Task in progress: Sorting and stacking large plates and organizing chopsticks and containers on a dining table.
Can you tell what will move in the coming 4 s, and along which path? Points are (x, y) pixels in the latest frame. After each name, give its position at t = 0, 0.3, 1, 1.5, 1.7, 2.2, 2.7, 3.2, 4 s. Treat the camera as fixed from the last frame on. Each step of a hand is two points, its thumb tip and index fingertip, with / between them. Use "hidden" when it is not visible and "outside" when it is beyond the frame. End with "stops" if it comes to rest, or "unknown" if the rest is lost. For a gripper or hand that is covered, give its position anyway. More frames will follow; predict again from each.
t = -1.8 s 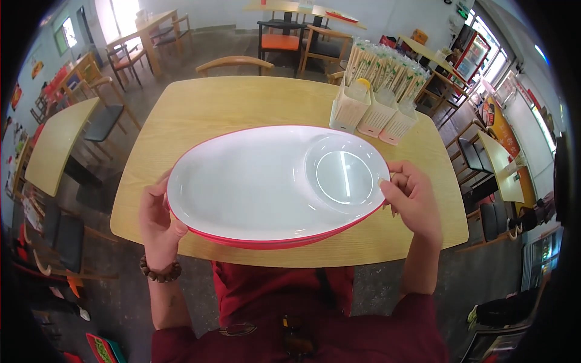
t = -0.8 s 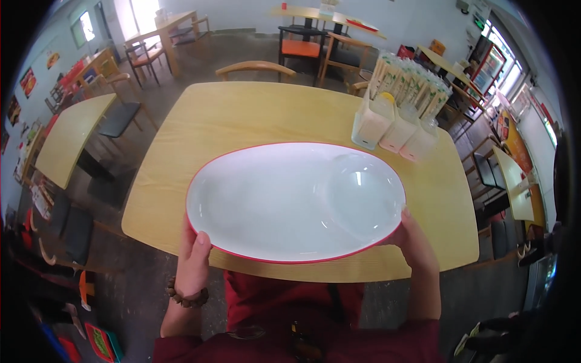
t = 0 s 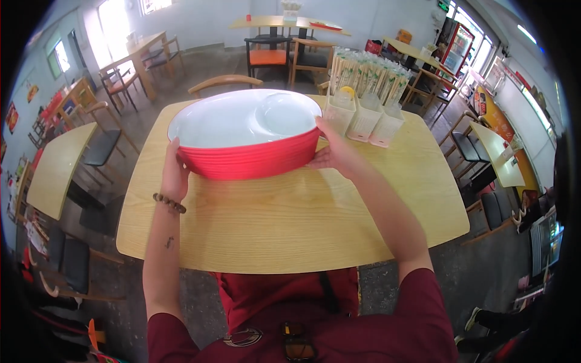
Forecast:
red and white oval plate: (245, 118) (244, 104) stops
stack of red and white oval plates: (247, 145) (245, 130) stops
white utensil holder with blue base: (340, 113) (340, 113) (333, 117) (335, 140) (333, 183) (324, 202) (324, 202) (324, 202) (327, 208)
bundle of wrapped chopsticks: (345, 72) (345, 72) (345, 72) (343, 88) (348, 124) (348, 144) (344, 145) (345, 146) (348, 148)
yellow bottle opener: (348, 92) (348, 92) (348, 92) (346, 113) (346, 156) (340, 185) stops
stack of clear plastic cups: (342, 102) (342, 102) (342, 102) (341, 127) (337, 172) (324, 199) stops
left hand: (173, 139)/(186, 135) (179, 126)/(189, 121) (198, 135)/(177, 127) (200, 137)/(177, 129) unknown
right hand: (319, 117)/(312, 130) (310, 112)/(306, 124) (336, 130)/(346, 110) (343, 159)/(350, 143) (342, 222)/(345, 194) (353, 158)/(381, 91) (330, 150)/(335, 123) (331, 140)/(336, 122) (332, 138)/(340, 110)

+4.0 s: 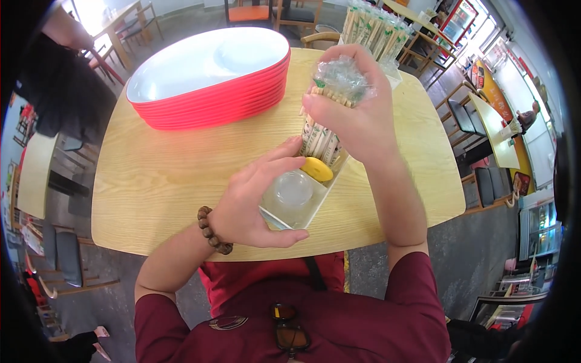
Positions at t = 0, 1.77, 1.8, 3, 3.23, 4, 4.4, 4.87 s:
white utensil holder with blue base: (302, 186) (306, 186) (305, 186) (295, 196) (299, 191) (298, 189) (292, 191) (291, 193)
bundle of wrapped chopsticks: (330, 111) (394, 86) (383, 86) (320, 124) stops
yellow bottle opener: (316, 169) (316, 169) (316, 169) (312, 172) (350, 108) (375, 168) (373, 167) (359, 185)
stack of clear plastic cups: (293, 191) (293, 191) (293, 191) (293, 191) (293, 191) (273, 209) (263, 216) (260, 222)
left hand: (302, 230)/(303, 160) (294, 237)/(304, 171) (293, 238)/(303, 171) (286, 243)/(296, 177) (285, 243)/(295, 179) (284, 251)/(285, 178) (275, 263)/(274, 189) (270, 252)/(268, 198)
right hand: (308, 97)/(319, 60) (398, 52)/(402, 38) (377, 60)/(380, 42) (323, 182)/(323, 164) (365, 114)/(370, 98) (379, 158)/(382, 151) (376, 171)/(390, 167) (363, 186)/(376, 181)

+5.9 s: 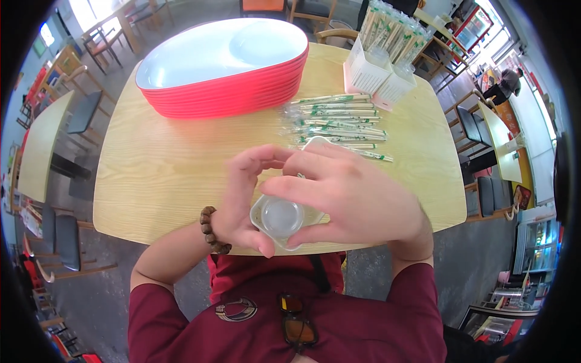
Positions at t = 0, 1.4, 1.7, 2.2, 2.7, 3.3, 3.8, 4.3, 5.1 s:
white utensil holder with blue base: (292, 201) (291, 191) (292, 199) (306, 193) (302, 193) (289, 199) (302, 195) (307, 217) (321, 203)
stack of clear plastic cups: (281, 216) (327, 189) (365, 146) (432, 119) (416, 140) stops
clear plastic cup: hidden hidden (284, 212) (283, 214) (280, 213) (284, 217) (297, 218) (315, 213) (448, 128)
left hand: (268, 261)/(270, 147) (264, 257)/(286, 156) (275, 250)/(287, 164) (284, 240)/(289, 195) (281, 241)/(285, 194) (266, 231)/(282, 160) (273, 215)/(284, 157) (276, 227)/(286, 166) (293, 252)/(299, 191)
right hand: (293, 232)/(281, 192) (339, 213)/(331, 127) (392, 161)/(388, 68) (438, 124)/(455, 84) (418, 139)/(434, 123) (300, 230)/(301, 204) (306, 225)/(313, 204) (319, 231)/(305, 197) (451, 127)/(459, 121)

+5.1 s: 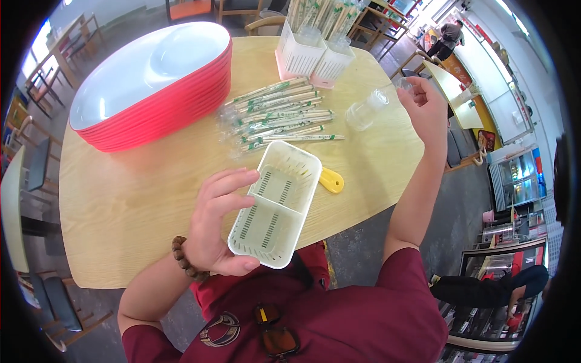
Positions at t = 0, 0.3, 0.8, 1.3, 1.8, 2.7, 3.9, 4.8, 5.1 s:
clear plastic cup: (396, 92) (377, 101) (381, 99) (384, 96) hidden hidden hidden hidden hidden
stack of clear plastic cups: (340, 44) (340, 44) (340, 44) (340, 44) (340, 44) (341, 42) (405, 81) (379, 65) (397, 84)
right hand: (398, 90)/(406, 83) (378, 100)/(387, 86) (374, 104)/(390, 84) (380, 93)/(397, 80) (341, 41)/(349, 33) (330, 48)/(342, 35) (407, 75)/(420, 65) (368, 55)/(381, 42) (306, 39)/(321, 25)

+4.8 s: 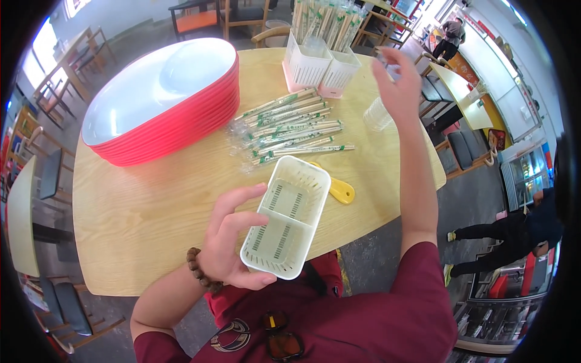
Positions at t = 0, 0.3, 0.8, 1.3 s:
stack of clear plastic cups: (389, 74) (407, 92) stops
right hand: (377, 63)/(389, 49) (316, 49)/(330, 34) (312, 54)/(320, 42) (315, 47)/(324, 29)

